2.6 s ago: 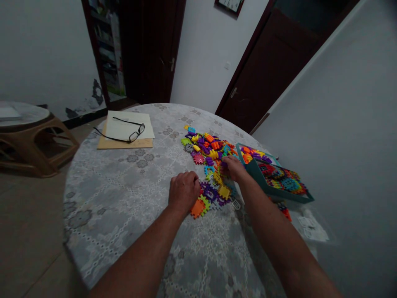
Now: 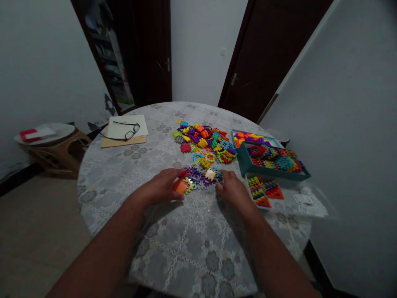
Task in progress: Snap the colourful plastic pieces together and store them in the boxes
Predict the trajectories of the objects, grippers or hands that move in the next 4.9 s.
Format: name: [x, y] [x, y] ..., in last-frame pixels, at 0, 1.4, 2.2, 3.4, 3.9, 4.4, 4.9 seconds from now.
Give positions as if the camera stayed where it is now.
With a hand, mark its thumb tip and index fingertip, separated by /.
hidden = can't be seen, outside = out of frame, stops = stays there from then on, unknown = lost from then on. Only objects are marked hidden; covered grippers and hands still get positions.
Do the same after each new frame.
orange square tile: [181, 188] [197, 173] [199, 177] [196, 180] [197, 183] [200, 185] [201, 185]
lime green square tile: [189, 185] [209, 175] [211, 173] [206, 174] [198, 177] [200, 181] [200, 181]
yellow square tile: [210, 175] [210, 175] [210, 175] [210, 175] [210, 175] [214, 167] [205, 177]
left hand: [181, 194]/[186, 173] [200, 182]/[199, 167] [199, 180]/[198, 173] [196, 183]/[193, 182] [195, 182]/[198, 177] [199, 186]/[199, 183] [197, 186]/[198, 183]
right hand: [218, 183]/[219, 172] [210, 181]/[212, 175] [214, 180]/[213, 173] [212, 175]/[209, 175] [203, 180]/[200, 180] [216, 173]/[213, 168] [211, 174]/[206, 172]

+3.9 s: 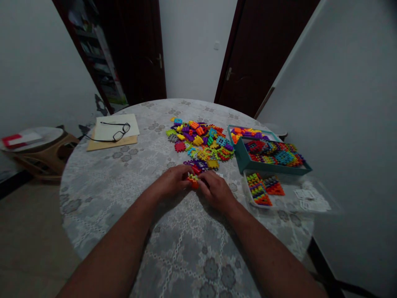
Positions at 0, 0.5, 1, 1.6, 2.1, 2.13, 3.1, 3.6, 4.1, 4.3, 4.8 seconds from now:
lime green square tile: [193, 178] [196, 182] [196, 182] [197, 186] stops
yellow square tile: [212, 164] [211, 166] [201, 177] [197, 182] stops
light blue square tile: [211, 169] [211, 169] [211, 169] [212, 164] [213, 165] [213, 166] [194, 180] stops
left hand: [191, 183]/[194, 178] [195, 187]/[195, 184] [193, 188]/[193, 184] [195, 189]/[196, 183] [195, 188]/[197, 183] [195, 188]/[197, 183] [194, 188]/[196, 181] [195, 189]/[197, 183] [195, 189]/[195, 184] [194, 189]/[196, 181] [194, 190]/[196, 186]
right hand: [199, 181]/[196, 181] [213, 172]/[210, 167] [207, 174]/[202, 172] [213, 170]/[210, 163] [216, 168]/[216, 166] [218, 167]/[216, 166] [205, 176]/[200, 177] [212, 173]/[213, 165] [215, 172]/[214, 169] [209, 180]/[206, 174] [208, 185]/[198, 179]

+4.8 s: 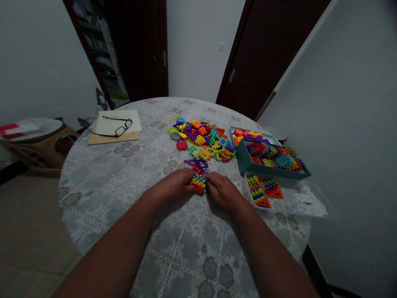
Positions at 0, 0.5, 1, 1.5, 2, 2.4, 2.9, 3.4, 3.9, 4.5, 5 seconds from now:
orange square tile: [199, 189] [198, 186] [197, 185] [247, 153] [279, 157] [277, 158] [279, 157] [278, 159] stops
lime green square tile: [198, 185] [198, 183] [198, 182] [252, 150] hidden hidden hidden hidden hidden hidden hidden
stack of purple and yellow-green square tiles: hidden hidden hidden [200, 164] [200, 164] [200, 164] [200, 164] [200, 164] [200, 164] [195, 172] [189, 162]
left hand: [195, 189]/[198, 185] [198, 188]/[200, 184] [197, 188]/[202, 181] [203, 176]/[202, 168] [203, 178]/[202, 172] [201, 179]/[201, 175] [200, 178]/[200, 174] [193, 169]/[194, 166] [188, 172]/[192, 165] [193, 177]/[197, 173] [179, 160]/[182, 155]
right hand: [209, 184]/[200, 178] [205, 186]/[196, 175] [198, 189]/[196, 175] [251, 153]/[254, 150] [280, 156]/[285, 155] [278, 156]/[290, 152] [277, 157]/[287, 151] [277, 156]/[277, 152] [204, 173]/[203, 165] [199, 176]/[196, 177] [202, 169]/[202, 158]

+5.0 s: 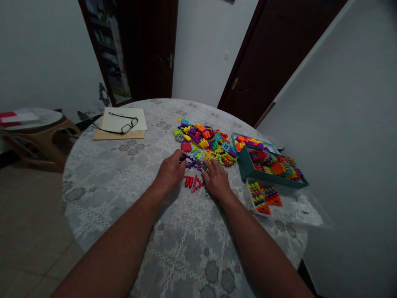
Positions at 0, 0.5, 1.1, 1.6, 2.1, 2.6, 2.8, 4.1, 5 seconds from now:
stack of purple and yellow-green square tiles: [193, 164] [194, 166] [198, 174] [196, 168] [197, 168] stops
left hand: [185, 161]/[188, 157] [189, 165]/[191, 166] [195, 172]/[200, 167] [191, 171]/[195, 170] [194, 175]/[195, 175] [190, 176]/[193, 173] [190, 177]/[193, 173] [189, 178]/[196, 172] [189, 178]/[193, 176]
right hand: [205, 172]/[206, 161] [206, 172]/[209, 171] [206, 172]/[205, 175] [205, 169]/[202, 163] [205, 172]/[208, 159] [203, 166]/[206, 160] [206, 165]/[206, 161] [199, 165]/[199, 158] [206, 166]/[204, 168]

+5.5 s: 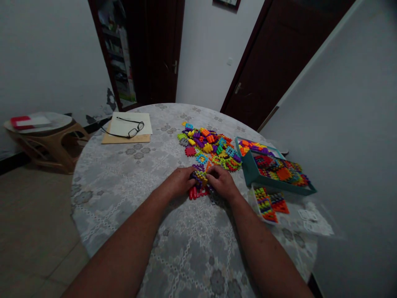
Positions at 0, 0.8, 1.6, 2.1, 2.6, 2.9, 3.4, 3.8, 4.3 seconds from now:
stack of purple and yellow-green square tiles: [200, 175] [200, 176] [200, 172] [243, 160] [279, 170] [279, 172] [278, 172] [282, 169] hidden
left hand: [193, 182]/[198, 179] [192, 180]/[199, 176] [196, 178]/[200, 172] [203, 177]/[203, 171] [202, 178]/[202, 174] stops
right hand: [207, 176]/[207, 176] [205, 179]/[206, 175] [199, 178]/[198, 172] [243, 162]/[245, 159] [279, 168]/[282, 170] [279, 169]/[287, 168] [278, 171]/[284, 171] [281, 169]/[290, 166] [283, 163]/[281, 162]

